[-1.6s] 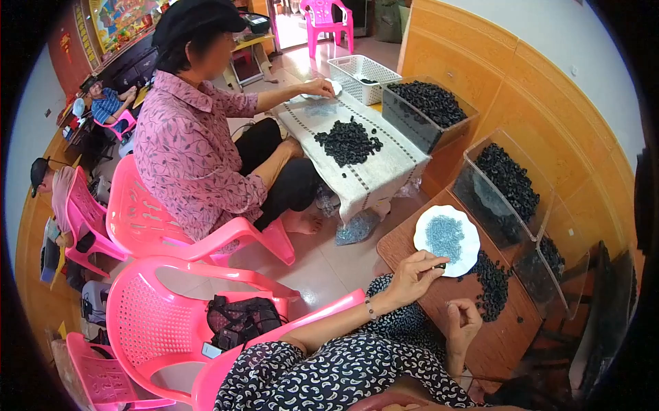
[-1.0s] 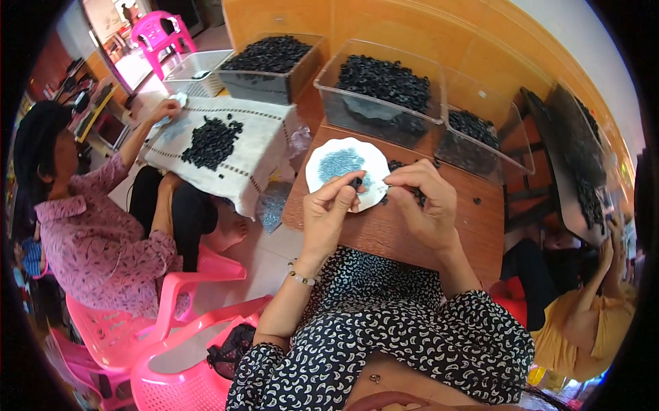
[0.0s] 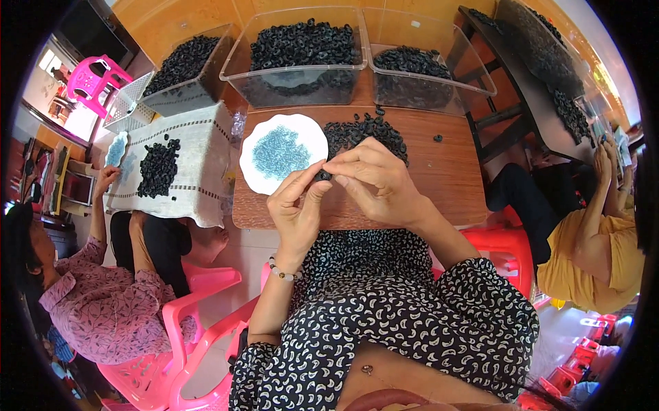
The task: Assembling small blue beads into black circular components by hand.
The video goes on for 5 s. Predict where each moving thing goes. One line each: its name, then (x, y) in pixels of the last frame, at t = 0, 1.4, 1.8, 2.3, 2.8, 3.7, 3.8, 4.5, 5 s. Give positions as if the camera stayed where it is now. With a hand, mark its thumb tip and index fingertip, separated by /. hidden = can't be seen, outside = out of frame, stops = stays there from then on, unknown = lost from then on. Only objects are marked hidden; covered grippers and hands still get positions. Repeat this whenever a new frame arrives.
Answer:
black circular component: (323, 176) (356, 202) (359, 195) (362, 181) (366, 157) (372, 173) (371, 174) (373, 177) (375, 182)
small black plastic cap: hidden hidden hidden hidden (380, 156) (382, 169) (381, 169) (382, 176) hidden
left hand: (330, 183)/(322, 160) (356, 206)/(357, 195) (359, 199)/(360, 187) (364, 185)/(363, 168) (370, 163)/(367, 146) (377, 182)/(373, 161) (377, 182)/(373, 162) (377, 183)/(377, 168) (377, 187)/(378, 173)
right hand: (341, 178)/(329, 168) (391, 143)/(389, 140) (394, 134)/(394, 134) (396, 126)/(391, 129) (387, 156)/(378, 152) (390, 168)/(389, 166) (390, 168)/(389, 166) (389, 176)/(389, 176) (387, 185)/(390, 182)

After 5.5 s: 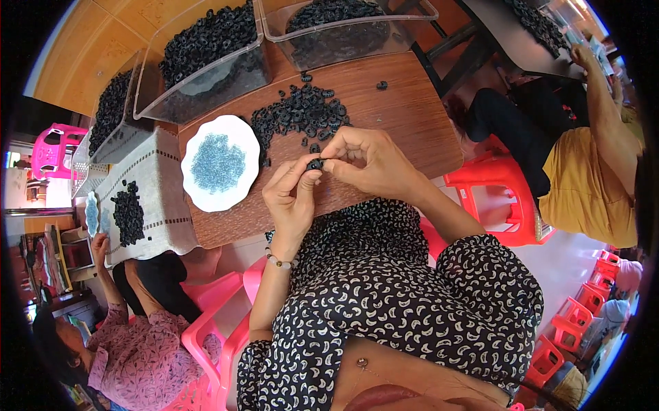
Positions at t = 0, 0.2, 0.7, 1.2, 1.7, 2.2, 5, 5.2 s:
black circular component: (315, 164) (316, 166) (322, 172) (322, 167) (324, 169) (341, 178) hidden hidden
left hand: (320, 169)/(317, 154) (321, 171)/(318, 156) (326, 175)/(324, 161) (327, 172)/(325, 157) (329, 174)/(327, 158) (346, 185)/(342, 164) (315, 170)/(311, 169) (314, 169)/(310, 168)
right hand: (329, 166)/(328, 160) (330, 167)/(330, 162) (334, 172)/(341, 168) (335, 168)/(335, 162) (342, 161)/(334, 160) (359, 164)/(324, 174) (328, 62)/(332, 56) (333, 88)/(333, 82)

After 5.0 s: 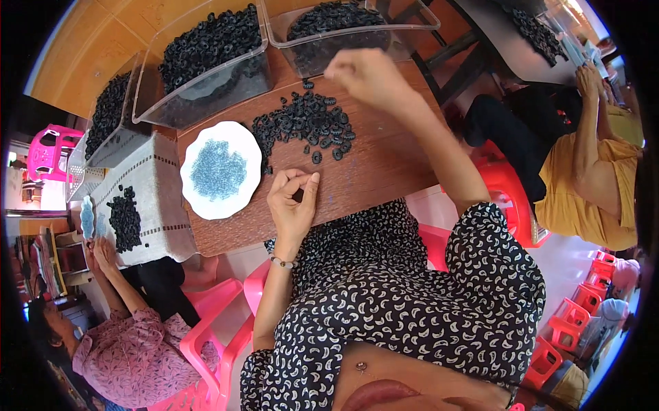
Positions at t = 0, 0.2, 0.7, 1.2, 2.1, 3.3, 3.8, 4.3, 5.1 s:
black circular component: hidden hidden hidden (313, 175) (299, 192) (292, 191) (290, 189) (293, 190) (282, 188)
left hand: (318, 176)/(314, 176) (317, 176)/(312, 175) (309, 177)/(307, 175) (313, 181)/(305, 164) (307, 196)/(306, 183) (300, 194)/(292, 176) (298, 193)/(290, 176) (301, 193)/(294, 177) (291, 192)/(283, 176)
right hand: (333, 69)/(337, 63) (336, 95)/(336, 89) (333, 109)/(335, 103) (322, 181)/(315, 169) (276, 160)/(277, 155) (258, 151)/(259, 148) (256, 144)/(258, 142) (255, 149)/(254, 145) (251, 149)/(251, 143)

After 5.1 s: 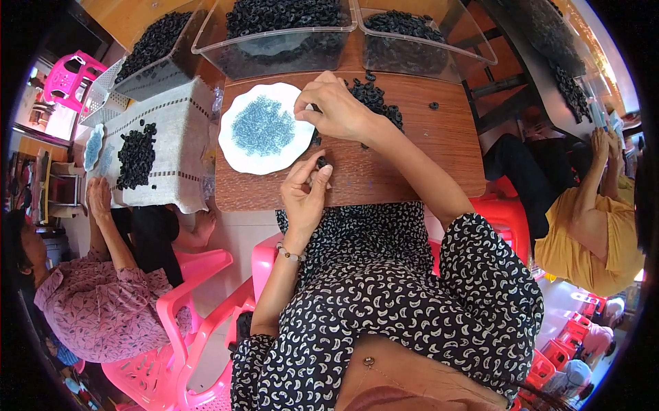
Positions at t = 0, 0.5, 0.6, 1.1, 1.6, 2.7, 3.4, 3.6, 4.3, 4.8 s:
black circular component: (322, 162) (329, 162) (331, 165) (340, 177) (337, 174) (349, 171) (358, 173) (361, 175) (369, 164) (381, 170)
left hand: (331, 168)/(325, 152) (334, 169)/(330, 149) (336, 171)/(333, 152) (346, 183)/(346, 167) (343, 179)/(341, 166) (355, 178)/(353, 161) (358, 179)/(359, 164) (360, 181)/(360, 166) (373, 171)/(373, 157) (380, 177)/(383, 160)
right hand: (302, 117)/(302, 112) (345, 157)/(348, 152) (346, 160)/(349, 155) (347, 173)/(350, 164) (341, 120)/(339, 116) (370, 163)/(362, 157) (368, 173)/(369, 165) (371, 176)/(376, 172) (390, 157)/(380, 143) (396, 158)/(366, 177)

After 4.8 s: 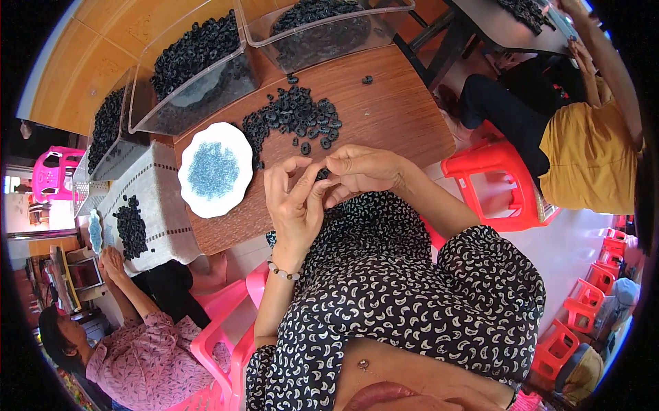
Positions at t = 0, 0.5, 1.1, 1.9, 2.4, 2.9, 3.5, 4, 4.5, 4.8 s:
black circular component: hidden hidden hidden hidden (338, 126) (314, 149) (256, 183) (249, 190) (254, 186) (240, 184)
left hand: (326, 180)/(321, 163) (325, 181)/(317, 166) (316, 180)/(308, 165) (305, 174)/(308, 165) (307, 177)/(309, 166) (313, 172)/(303, 149) (258, 185)/(252, 173) (254, 192)/(243, 178) (262, 188)/(251, 177) (248, 187)/(234, 177)
right hand: (330, 158)/(311, 186) (326, 161)/(311, 185) (312, 171)/(319, 175) (310, 14)/(314, 5) (345, 130)/(346, 121) (325, 149)/(325, 142) (260, 164)/(261, 167) (243, 149)/(239, 145) (235, 144)/(238, 141) (234, 164)/(240, 163)

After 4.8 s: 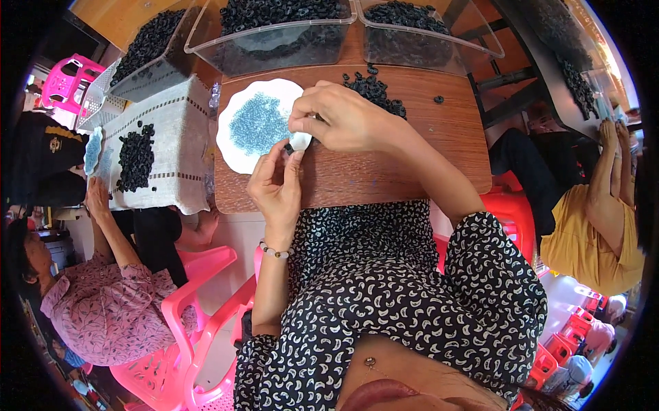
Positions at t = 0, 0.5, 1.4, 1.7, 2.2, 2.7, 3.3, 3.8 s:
black circular component: (289, 148) (304, 153) (341, 165) stops
left hand: (297, 154)/(286, 139) (308, 161)/(301, 144) (348, 173)/(342, 158) stops
right hand: (299, 126)/(302, 127) (321, 146)/(326, 146) (401, 134)/(401, 131) (393, 139)/(394, 132) (337, 105)/(315, 90) (358, 122)/(331, 112) (347, 130)/(343, 124) (359, 151)/(353, 147)

